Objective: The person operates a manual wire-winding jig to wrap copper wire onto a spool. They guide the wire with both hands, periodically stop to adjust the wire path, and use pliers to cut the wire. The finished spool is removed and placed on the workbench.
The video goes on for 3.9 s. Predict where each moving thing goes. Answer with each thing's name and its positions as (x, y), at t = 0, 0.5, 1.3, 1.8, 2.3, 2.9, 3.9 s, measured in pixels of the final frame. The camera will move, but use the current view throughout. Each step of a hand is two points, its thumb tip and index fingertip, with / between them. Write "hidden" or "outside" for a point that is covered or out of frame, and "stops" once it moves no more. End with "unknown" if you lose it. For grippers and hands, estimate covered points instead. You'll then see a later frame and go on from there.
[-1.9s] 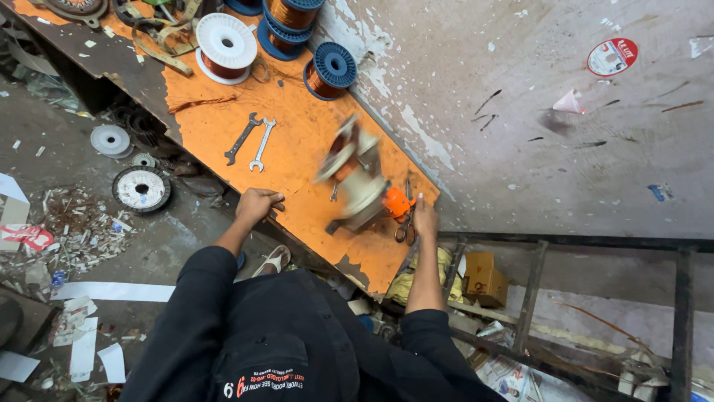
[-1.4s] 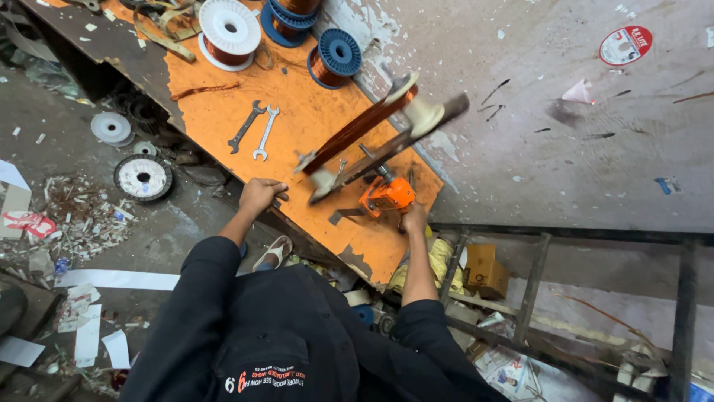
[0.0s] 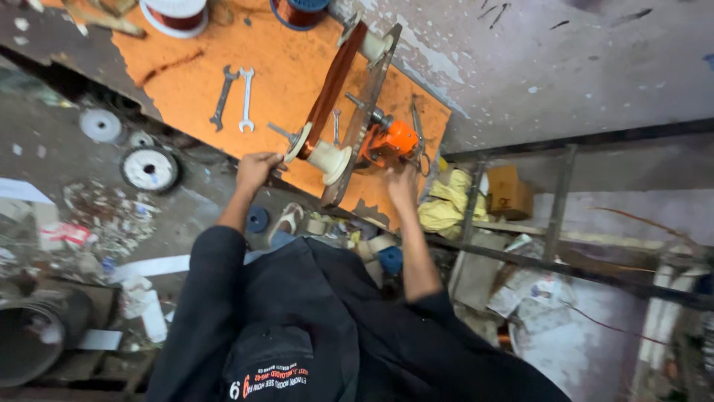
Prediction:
wooden winding jig arm with two cream bobbins and copper coil: (359, 112) (371, 84) (358, 110) (362, 84) (362, 77) (362, 77) (355, 63)
large metal scissors: (419, 136) (419, 136) (419, 136) (419, 135) (448, 92) (392, 65) (411, 70)
left hand: (280, 155)/(284, 158) (274, 157)/(278, 161) (262, 107)/(261, 100) (317, 112)/(297, 77) (338, 45)/(327, 31) (345, 45)/(339, 40) (346, 82)/(339, 94)
right hand: (391, 164)/(401, 157) (373, 125)/(376, 111) (429, 140)/(432, 137) (412, 160)/(423, 148) (437, 119)/(455, 85) (403, 104)/(402, 58) (410, 106)/(407, 96)

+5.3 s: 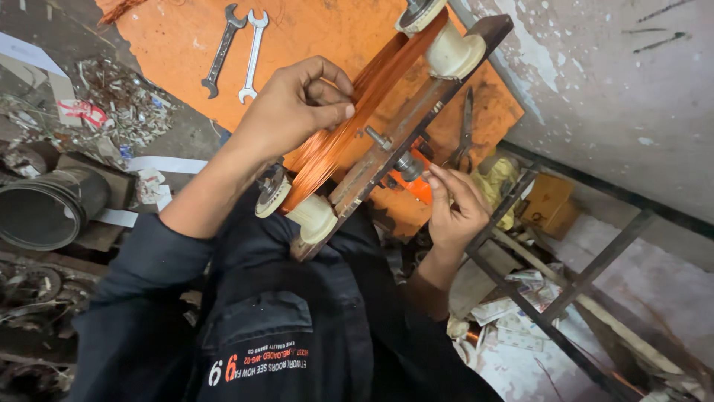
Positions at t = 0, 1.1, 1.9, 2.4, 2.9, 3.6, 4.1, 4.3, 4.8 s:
left hand: (350, 110)/(346, 92) (355, 129)/(352, 108) (354, 116)/(346, 93) (355, 133)/(352, 97) (359, 132)/(355, 96) (354, 135)/(346, 101) (358, 139)/(354, 101) (355, 140)/(348, 103) (346, 136)/(335, 91)
right hand: (434, 173)/(439, 166) (436, 168)/(441, 159) (440, 170)/(447, 162) (441, 167)/(456, 157) (424, 152)/(434, 150) (424, 151)/(434, 149) (404, 133)/(413, 126) (394, 126)/(405, 119) (385, 133)/(381, 110)

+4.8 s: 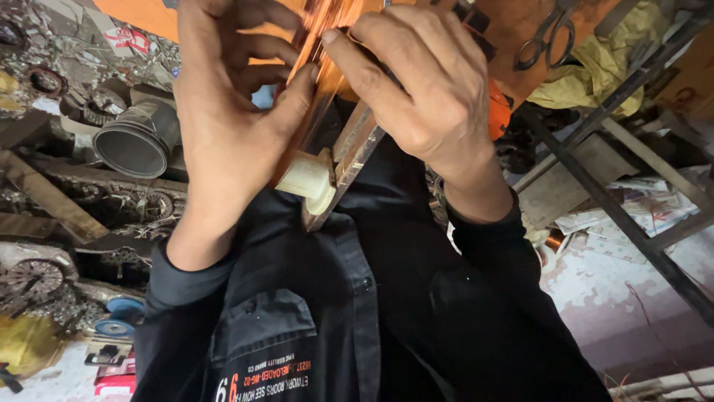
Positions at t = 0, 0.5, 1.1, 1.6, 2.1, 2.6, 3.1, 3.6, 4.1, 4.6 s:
left hand: (306, 74)/(252, 3) (307, 73)/(263, 2) (296, 60)/(249, 8) (293, 63)/(262, 28) (298, 67)/(256, 15) (287, 75)/(239, 0) (288, 74)/(255, 43) (289, 68)/(261, 49) (302, 86)/outside (315, 110)/outside
right hand: (360, 63)/(335, 24) (352, 49)/(330, 24) (350, 50)/(325, 31) (344, 49)/(322, 34) (337, 49)/(316, 33) (347, 51)/(343, 43) (334, 46)/(324, 45) (316, 45)/(297, 41) (350, 61)/(290, 31) (324, 48)/(290, 28)

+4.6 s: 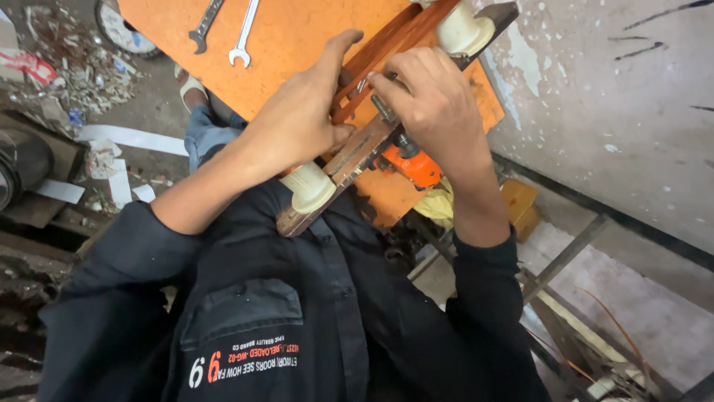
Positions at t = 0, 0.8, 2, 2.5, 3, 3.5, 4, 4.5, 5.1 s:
left hand: (349, 132)/(350, 34) (372, 113)/(372, 96) (386, 85)/(400, 75) (358, 80)/(380, 48) (372, 68)/(395, 50) (390, 69)/(395, 61) (375, 104)/(400, 94) (388, 72)/(408, 63) (386, 74)/(408, 60)
right hand: (386, 93)/(375, 74) (398, 94)/(391, 76) (400, 113)/(395, 99) (424, 53)/(431, 18) (417, 78)/(421, 61) (386, 96)/(398, 83) (408, 88)/(419, 67) (399, 100)/(404, 89) (404, 92)/(411, 81)

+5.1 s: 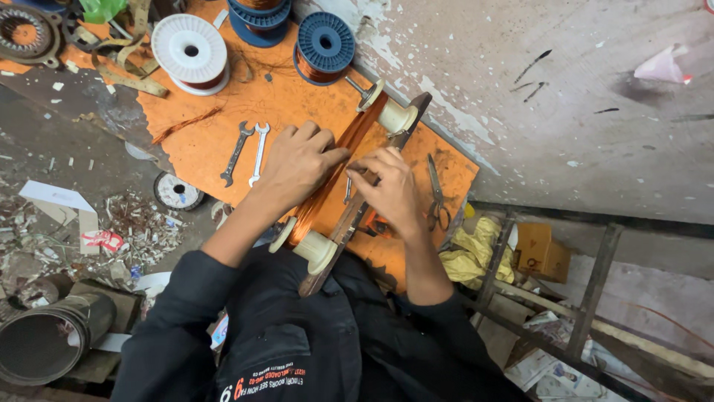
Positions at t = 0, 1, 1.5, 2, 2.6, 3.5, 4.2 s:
large metal scissors: (437, 197) (441, 190) (468, 191) (411, 190) (449, 180) (452, 197) (444, 196)
left hand: (332, 164)/(345, 152) (359, 165)/(358, 155) (362, 154)/(358, 143) (364, 161)/(361, 149) (355, 171)/(349, 138) (301, 158)/(301, 156) (260, 235)/(300, 235)
right hand: (350, 171)/(352, 163) (434, 214)/(444, 197) (454, 216)/(476, 182) (410, 227)/(419, 180) (434, 218)/(462, 176) (441, 215)/(461, 196) (451, 212)/(458, 198)

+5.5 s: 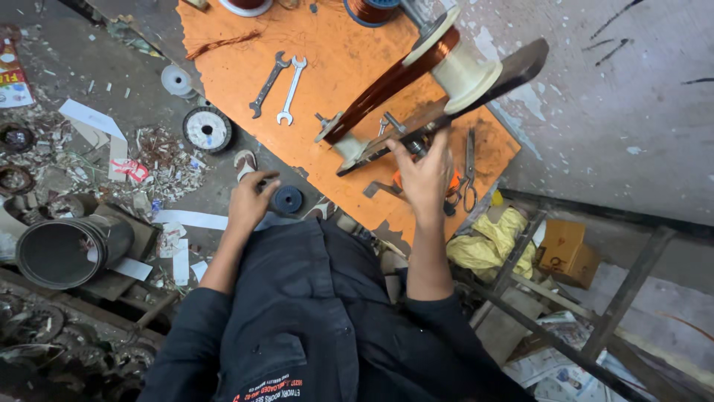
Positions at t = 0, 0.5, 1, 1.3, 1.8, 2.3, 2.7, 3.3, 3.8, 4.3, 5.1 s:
wooden winding jig arm with two cream bobbins and copper coil: (415, 114) (415, 129) (401, 142) (395, 139) (394, 128) (393, 127) (390, 125) (394, 134) (405, 121) stops
left hand: (278, 183)/(274, 172) (245, 196)/(243, 186) (249, 150)/(246, 146) (302, 66)/(300, 64) (322, 12)/(311, 10) outside/(312, 6) outside (326, 97)/(323, 98) (330, 105)/(327, 97) (402, 121)/(394, 76) (376, 109)/(364, 111)
right hand: (388, 142)/(433, 117) (390, 150)/(406, 137) (407, 157)/(422, 148) (405, 154)/(415, 149) (395, 146)/(405, 145) (384, 140)/(405, 141) (391, 143)/(405, 138) (395, 158)/(397, 157) (419, 167)/(425, 156) (455, 131)/(459, 121) (404, 100)/(385, 84)

